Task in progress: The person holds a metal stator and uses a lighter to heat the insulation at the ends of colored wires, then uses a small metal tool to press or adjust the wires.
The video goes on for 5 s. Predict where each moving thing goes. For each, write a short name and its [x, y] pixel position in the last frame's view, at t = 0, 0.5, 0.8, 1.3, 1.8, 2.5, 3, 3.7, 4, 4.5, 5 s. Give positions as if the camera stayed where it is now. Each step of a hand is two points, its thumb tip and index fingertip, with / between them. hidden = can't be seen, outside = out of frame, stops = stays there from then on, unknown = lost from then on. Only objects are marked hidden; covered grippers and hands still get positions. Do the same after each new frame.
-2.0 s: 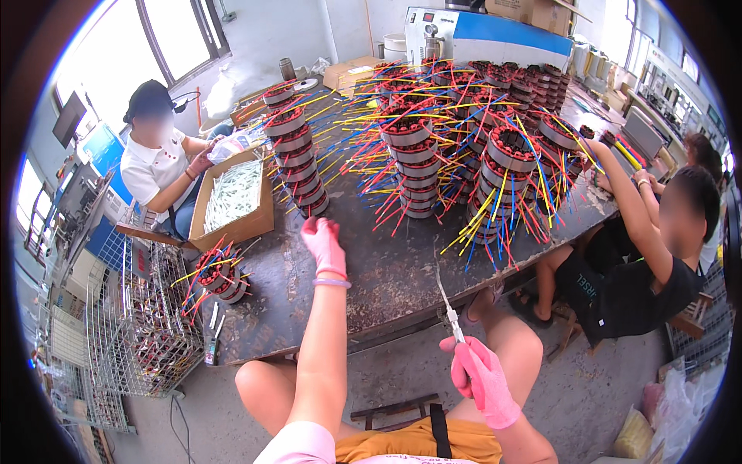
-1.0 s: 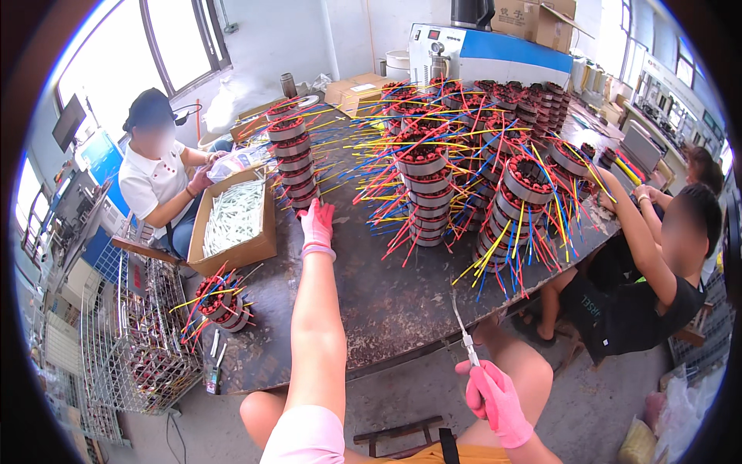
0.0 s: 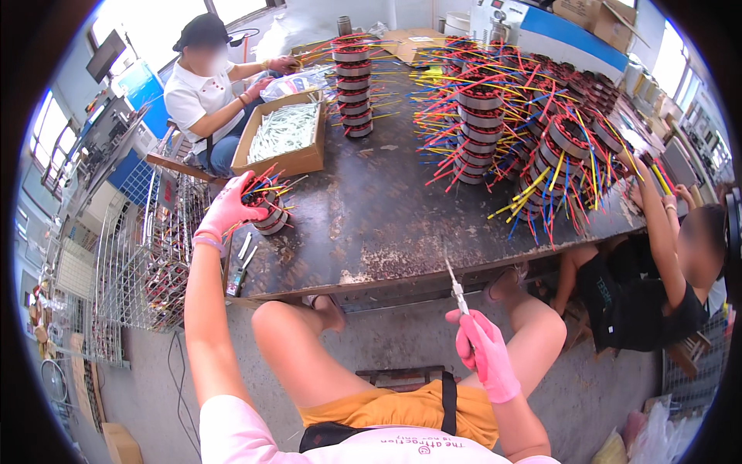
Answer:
slim metal gas torch: [458, 291] [437, 312] [428, 322] [421, 320] stops
metal stator with colored wires: [260, 198] [355, 239] [361, 249] [361, 250] [360, 249] [361, 248] [361, 249] [359, 248] [359, 248] [359, 248] hidden
left hand: [264, 218]/[252, 170] [362, 267]/[351, 207] [368, 275]/[355, 222] [361, 273]/[357, 222] stops
right hand: [467, 316]/[450, 319] [444, 333]/[432, 338] [435, 341]/[425, 348] [428, 342]/[418, 348] stops

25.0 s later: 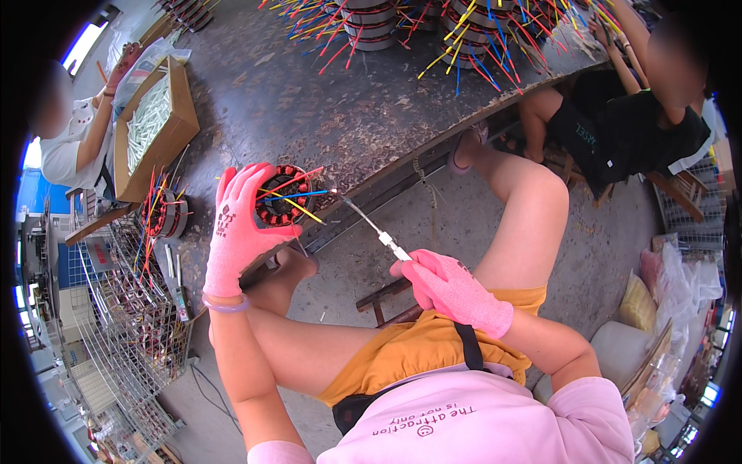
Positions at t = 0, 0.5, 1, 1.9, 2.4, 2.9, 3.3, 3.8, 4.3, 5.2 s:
slim metal gas torch: [386, 239] [387, 238] [387, 239] [429, 211] [428, 210] [405, 226] [394, 243] [384, 251] stops
metal stator with colored wires: [283, 196] [284, 196] [283, 196] [238, 102] [236, 96] stops
metal stator with colored wires: [161, 213] [161, 213] [161, 213] [161, 213] [161, 213] [144, 215] [258, 204] [261, 204] stops
left hand: [290, 228]/[273, 170] [288, 228]/[273, 169] [290, 229]/[273, 170] [258, 114]/[221, 96] [190, 144]/[161, 122] [177, 215]/[144, 185] [287, 219]/[252, 165] [285, 226]/[255, 168] stops
right hand: [407, 267]/[400, 278] [408, 267]/[400, 278] [408, 265]/[398, 275] [447, 237]/[429, 246] [446, 237]/[428, 248] [428, 255]/[411, 263] [414, 270]/[404, 276] [404, 277]/[398, 285] stops

